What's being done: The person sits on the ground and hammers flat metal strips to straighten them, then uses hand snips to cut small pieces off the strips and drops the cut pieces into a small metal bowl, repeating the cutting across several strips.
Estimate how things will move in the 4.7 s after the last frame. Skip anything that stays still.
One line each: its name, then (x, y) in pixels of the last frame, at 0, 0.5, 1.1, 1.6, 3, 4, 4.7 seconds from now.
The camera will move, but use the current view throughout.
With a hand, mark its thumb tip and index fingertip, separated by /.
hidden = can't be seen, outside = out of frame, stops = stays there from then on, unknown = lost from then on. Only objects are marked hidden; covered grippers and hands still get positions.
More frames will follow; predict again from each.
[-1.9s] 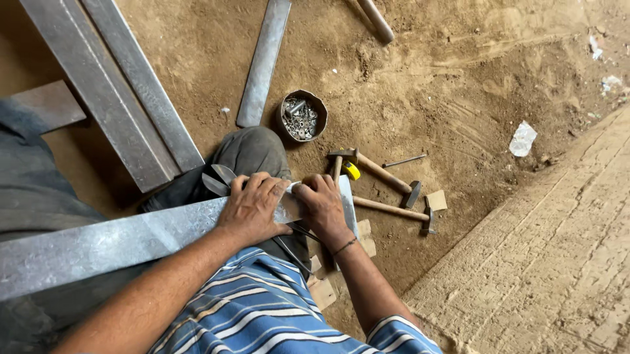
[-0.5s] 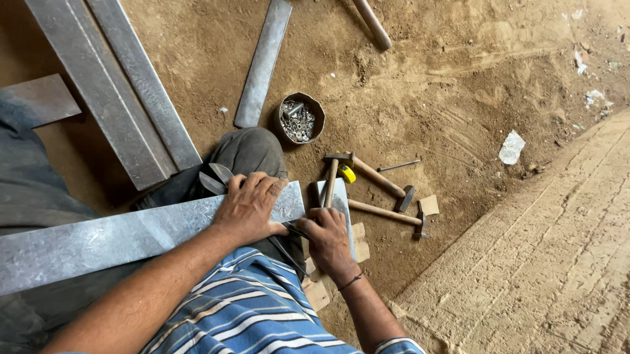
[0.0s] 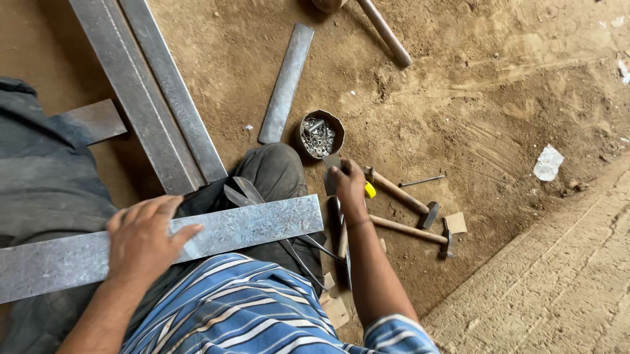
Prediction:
long scratched metal strip: (182, 239) (217, 231) (201, 122) (178, 102) (159, 48) (184, 72) (181, 73)
large hand snips: (250, 198) (250, 198) (250, 198) (250, 198) (265, 203) (250, 177) (247, 175)
small notched metal plate: (332, 173) (327, 148) stops
left hand: (204, 227)/(183, 198) (197, 222)/(167, 219) (202, 134)/(175, 123) (228, 168)/(228, 173) (201, 130)/(205, 129) (214, 137)/(219, 137) (215, 138)/(217, 140)
right hand: (332, 164)/(332, 160) (295, 194)/(295, 181) (256, 191)/(275, 206) (240, 202)/(260, 193) (293, 258)/(289, 237) (262, 226)/(260, 231) (259, 230)/(270, 238)

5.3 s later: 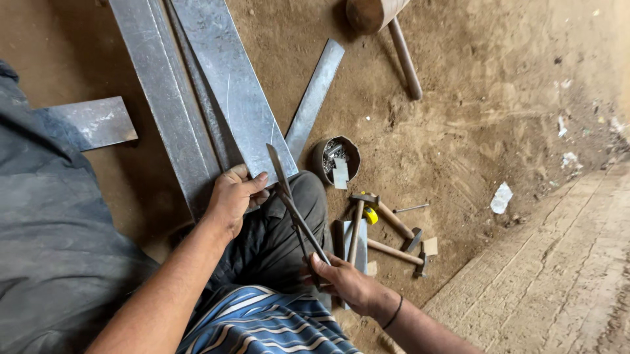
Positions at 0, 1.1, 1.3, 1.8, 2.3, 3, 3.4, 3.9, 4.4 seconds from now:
long scratched metal strip: (231, 88) (232, 74) (231, 77) (234, 100) (224, 71) (225, 91) (215, 59) (215, 38) (253, 22)
large hand snips: (290, 205) (291, 194) (291, 196) (283, 197) (284, 190) (274, 190) (277, 188) (303, 218) (309, 196)
left hand: (266, 175)/(270, 174) (271, 169)/(273, 167) (269, 170)/(272, 169) (263, 175)/(265, 175) (259, 168)/(261, 167) (254, 172)/(258, 172) (252, 161)/(254, 162) (260, 171)/(257, 154) (275, 121)/(265, 116)
right hand: (313, 257)/(306, 262) (309, 245)/(313, 250) (308, 243)/(307, 252) (296, 250)/(303, 250) (298, 238)/(301, 250) (289, 244)/(294, 249) (292, 244)/(298, 248) (302, 269)/(291, 267) (293, 245)/(293, 265)

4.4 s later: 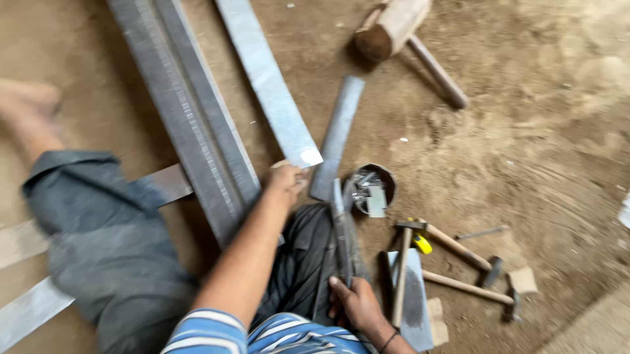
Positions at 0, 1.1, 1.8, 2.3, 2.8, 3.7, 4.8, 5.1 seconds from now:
long scratched metal strip: (268, 84) (306, 172) stops
long shiny metal strip: (31, 310) outside (88, 341) (70, 317) (174, 287) (233, 277) (230, 279) (225, 278)
large hand snips: (341, 228) (301, 234) (311, 245) (310, 231) stops
small notched metal plate: (376, 201) (376, 201) (376, 201) (375, 195) (375, 199) (412, 267) (365, 265) (364, 252)
left hand: (301, 160)/(295, 157) (103, 293)/(74, 270) (133, 86)/(96, 46) (120, 253)/(86, 225) (305, 309)/(308, 235) (343, 290)/(346, 240) stops
right hand: (333, 279)/(334, 300) (318, 284)/(333, 299) (325, 286)/(337, 296) (374, 196)/(386, 181) (368, 202)/(379, 189) (414, 265)/(418, 251) (371, 259)/(368, 255) (363, 250)/(366, 245)

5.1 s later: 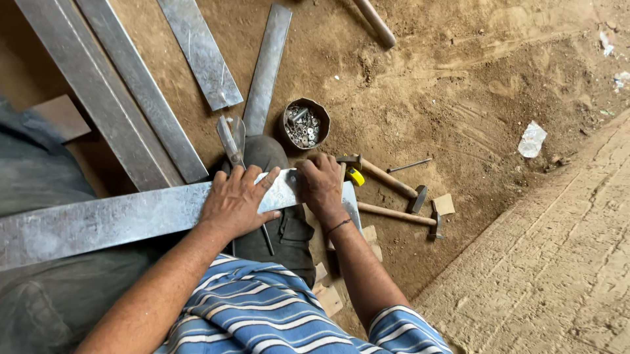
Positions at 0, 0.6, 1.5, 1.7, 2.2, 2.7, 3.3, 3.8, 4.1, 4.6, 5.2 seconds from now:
long shiny metal strip: (143, 215) (141, 216) (147, 213) (151, 213) (125, 218) (41, 151) (130, 67) (91, 54) (98, 54) (108, 66) (117, 42)
large hand snips: (235, 154) (235, 154) (235, 154) (235, 154) (235, 154) (235, 154) (235, 154) (232, 166) (237, 168) (232, 170) (228, 177)
small notched metal plate: (294, 178) (295, 180) (302, 199) (314, 215) (310, 197) (304, 196) (297, 196) (297, 196) (297, 196) hidden hidden
left hand: (275, 217)/(274, 169) (274, 217)/(273, 168) (275, 215)/(273, 167) (275, 216)/(273, 166) (274, 217)/(275, 170) (257, 222)/(275, 201) (206, 193)/(234, 166) (177, 188)/(186, 181) (189, 193)/(197, 191) (189, 191)/(199, 185) (181, 125)/(183, 119)
right hand: (294, 177)/(296, 171) (296, 175)/(299, 168) (305, 201)/(300, 196) (319, 217)/(314, 214) (316, 177)/(319, 162) (287, 198)/(287, 187) (233, 197)/(255, 195) (224, 210)/(246, 206) (249, 216)/(257, 209) (256, 246)/(251, 219) (263, 245)/(256, 220)

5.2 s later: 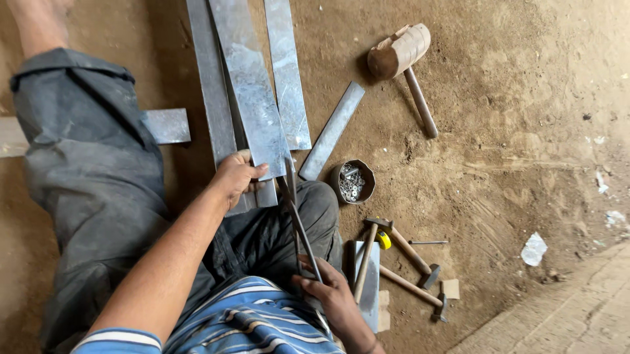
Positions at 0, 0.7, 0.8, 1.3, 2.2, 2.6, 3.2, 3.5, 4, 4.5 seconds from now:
long shiny metal strip: (252, 88) (256, 110) (256, 112) (248, 100) (252, 110) (247, 83) (245, 87) (246, 100) (239, 71) (234, 78)
large hand snips: (293, 214) (288, 213) (288, 213) (286, 207) (288, 206) (290, 197) (294, 200) (288, 199) (286, 192) (284, 191)
right hand: (307, 284)/(302, 258) (296, 261)/(295, 273) (291, 263)/(293, 272) (295, 261)/(305, 263) (294, 254)/(301, 264) (301, 249)/(309, 254) (299, 245)/(303, 255) (296, 246)/(303, 252) (297, 244)/(305, 244) (295, 233)/(295, 247)

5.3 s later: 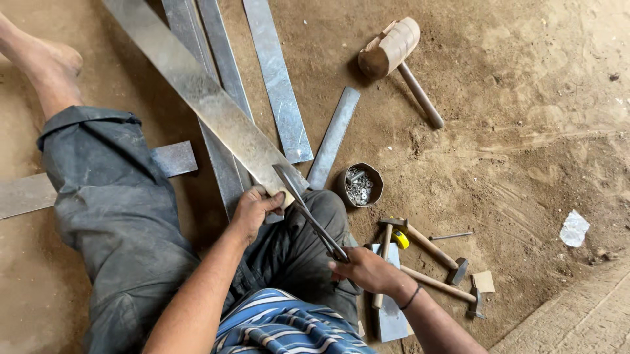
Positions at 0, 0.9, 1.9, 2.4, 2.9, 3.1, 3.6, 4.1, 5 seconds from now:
long shiny metal strip: (207, 100) (355, 192) (258, 117) (209, 114) (242, 129) (264, 131) (265, 137) (265, 133) (234, 141)
large hand snips: (305, 210) hidden (372, 311) stops
small notched metal plate: hidden (357, 252) (357, 252) (354, 245) (382, 229) (339, 242) (333, 227) (305, 243) (358, 233)
left hand: (286, 191)/(289, 190) (457, 300)/(460, 309) (242, 207)/(240, 215) (227, 192)/(241, 193) (242, 195)/(296, 202) (274, 187)/(320, 198) (286, 189)/(323, 200) (278, 190)/(322, 198) (235, 171)/(241, 178)
right hand: (328, 264)/(339, 273) (284, 211)/(294, 179) (378, 189)/(379, 185) (355, 239)/(358, 235) (371, 229)/(376, 228) (338, 242)/(341, 238) (326, 241)/(327, 237) (311, 251)/(313, 245) (362, 310)/(357, 315)

